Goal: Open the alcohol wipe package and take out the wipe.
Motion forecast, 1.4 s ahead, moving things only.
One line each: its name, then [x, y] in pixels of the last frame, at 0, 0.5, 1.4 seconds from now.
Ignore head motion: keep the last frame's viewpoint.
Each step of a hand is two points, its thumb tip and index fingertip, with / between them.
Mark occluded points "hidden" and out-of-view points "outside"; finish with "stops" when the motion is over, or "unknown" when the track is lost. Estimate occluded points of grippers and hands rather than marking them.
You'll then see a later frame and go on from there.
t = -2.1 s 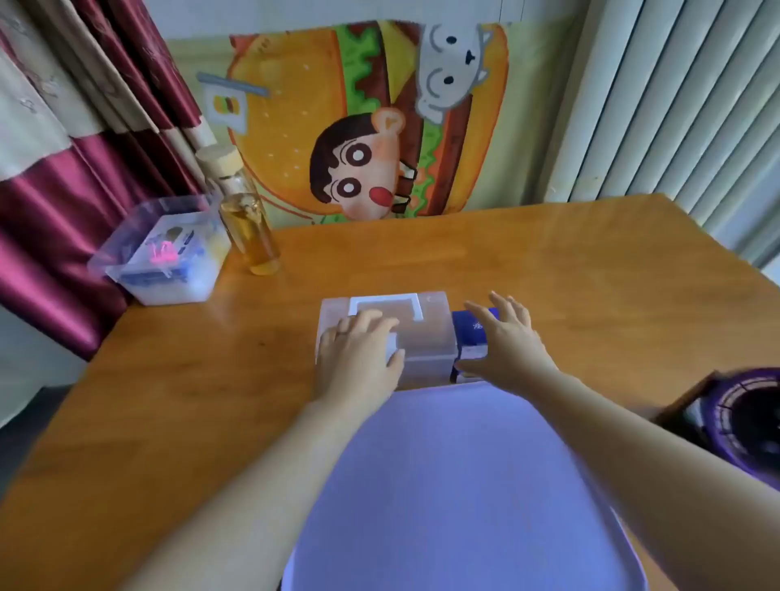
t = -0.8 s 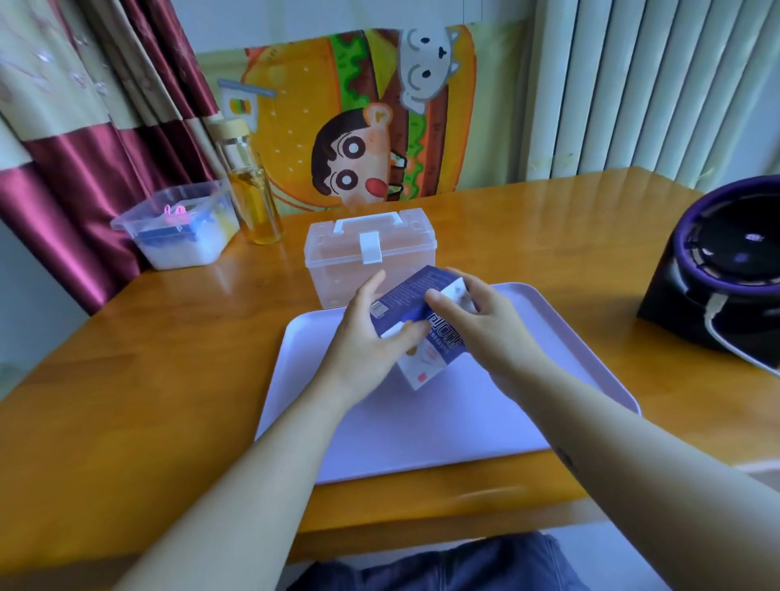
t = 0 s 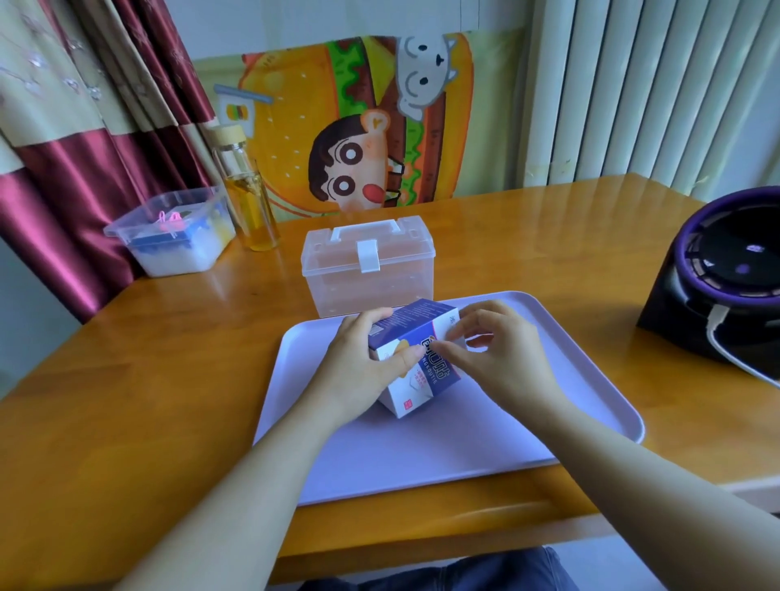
left hand: [420, 341]/[394, 305] [421, 342]/[394, 305] [404, 344]/[384, 307]
right hand: [434, 341]/[449, 339] [445, 339]/[457, 347] [462, 338]/[471, 347]

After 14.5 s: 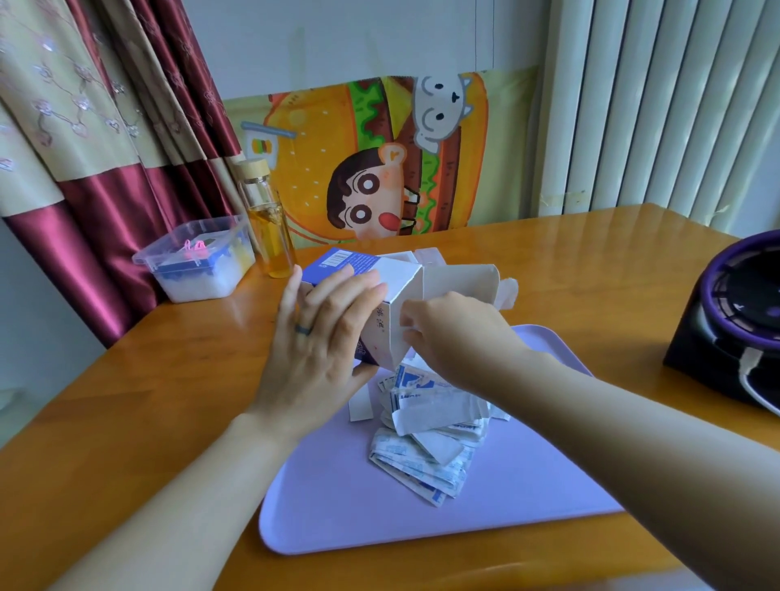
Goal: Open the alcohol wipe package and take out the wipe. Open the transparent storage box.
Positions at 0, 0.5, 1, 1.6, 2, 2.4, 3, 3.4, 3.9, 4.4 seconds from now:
blue and white wipe carton: [366, 299] [378, 290] [390, 282] [513, 249] [493, 280] stops
transparent storage box with hinged lid: [420, 258] [420, 258] [420, 258] [420, 258] [420, 258] [405, 286] [398, 290] [386, 287] stops
right hand: [412, 318]/[409, 319] [463, 358]/[466, 374] [394, 332]/[398, 288] [524, 244]/[528, 252] [535, 276]/[549, 284] [443, 297]/[440, 255] [444, 299]/[437, 257] [439, 267]/[442, 269] [452, 294]/[417, 289] [447, 296]/[419, 290]

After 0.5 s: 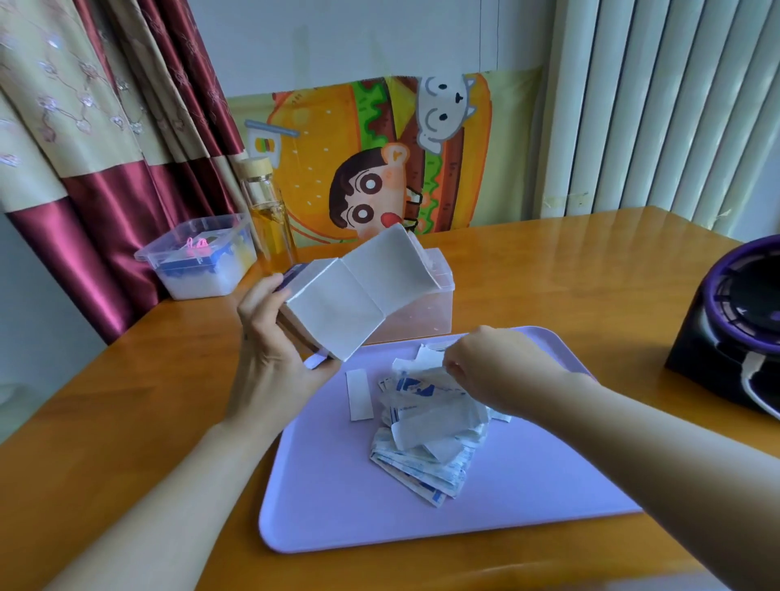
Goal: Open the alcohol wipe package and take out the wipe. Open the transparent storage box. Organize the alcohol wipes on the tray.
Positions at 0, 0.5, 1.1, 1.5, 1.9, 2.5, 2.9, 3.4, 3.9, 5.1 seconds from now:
blue and white wipe carton: [380, 290] [393, 282] [515, 251] [494, 282] stops
transparent storage box with hinged lid: [417, 305] [417, 305] [417, 305] [417, 305] [408, 286] [401, 290] [388, 286] [388, 286] [388, 283] [390, 302]
right hand: [464, 359]/[467, 374] [397, 332]/[400, 288] [527, 246]/[531, 253] [537, 278]/[551, 286] [445, 298]/[442, 255] [446, 299]/[439, 258] [441, 267]/[444, 269] [453, 295]/[419, 289] [449, 296]/[421, 290] [436, 451]/[402, 376]

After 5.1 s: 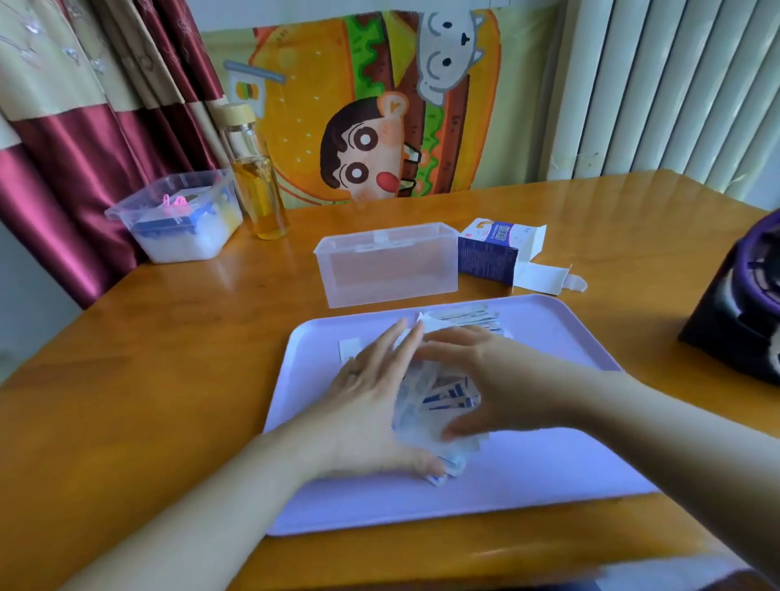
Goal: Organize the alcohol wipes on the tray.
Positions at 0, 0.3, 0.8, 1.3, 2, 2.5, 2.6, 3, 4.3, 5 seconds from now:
bunch of blue-printed wipe sachets: hidden hidden [459, 308] [428, 298] [367, 371] [367, 375] [360, 363] [362, 355] [423, 387] [447, 393]
pale blue patterned sachets: hidden hidden hidden hidden hidden [414, 357] [415, 366] [451, 348] [540, 468] [540, 468]
left hand: [452, 468]/[429, 320] [442, 415]/[422, 328] [392, 386]/[389, 362] [417, 307]/[438, 311] [387, 351]/[400, 345] [404, 360]/[404, 346] [394, 358]/[398, 347] [398, 346]/[397, 334] [441, 386]/[460, 364] [453, 380]/[465, 371]
right hand: [437, 428]/[400, 348] [454, 389]/[438, 345] [473, 326]/[485, 331] [434, 316]/[427, 329] [438, 339]/[431, 340] [434, 367]/[426, 366] [410, 391]/[409, 363] [448, 355]/[458, 363] [497, 414]/[494, 392] [445, 361]/[458, 363]

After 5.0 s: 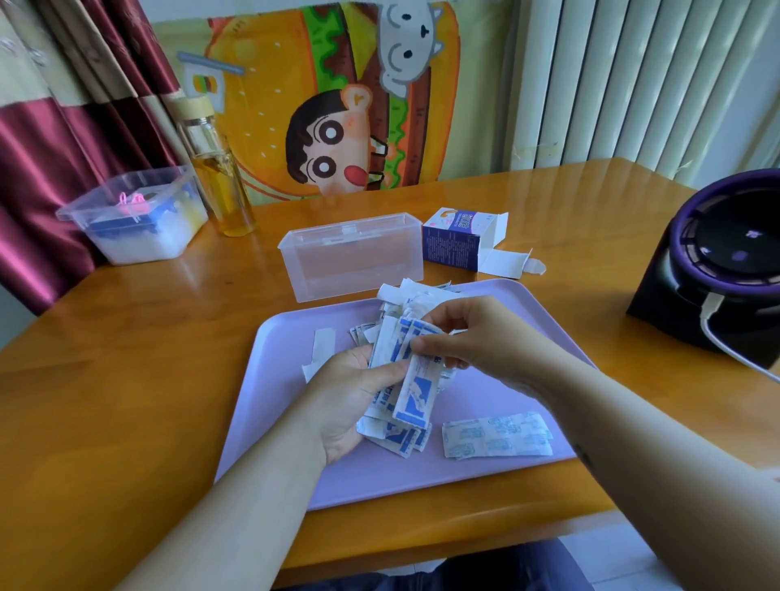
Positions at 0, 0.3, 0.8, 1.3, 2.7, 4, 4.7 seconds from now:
bunch of blue-printed wipe sachets: [409, 374] [417, 369] [424, 369] [407, 366] [446, 357] [549, 373] hidden
pale blue patterned sachets: hidden hidden [366, 370] [363, 355] [406, 384] [482, 375] [478, 440]
left hand: [415, 361]/[426, 352] [401, 361]/[415, 348] [398, 339]/[412, 351] [341, 314]/[386, 317] [438, 321]/[462, 337] [494, 368]/[504, 370] [491, 431]/[483, 390]
right hand: [406, 343]/[419, 345] [415, 339]/[427, 340] [413, 339]/[406, 335] [399, 339]/[391, 345] [440, 322]/[438, 310] [528, 339]/[519, 333] [498, 437]/[485, 407]

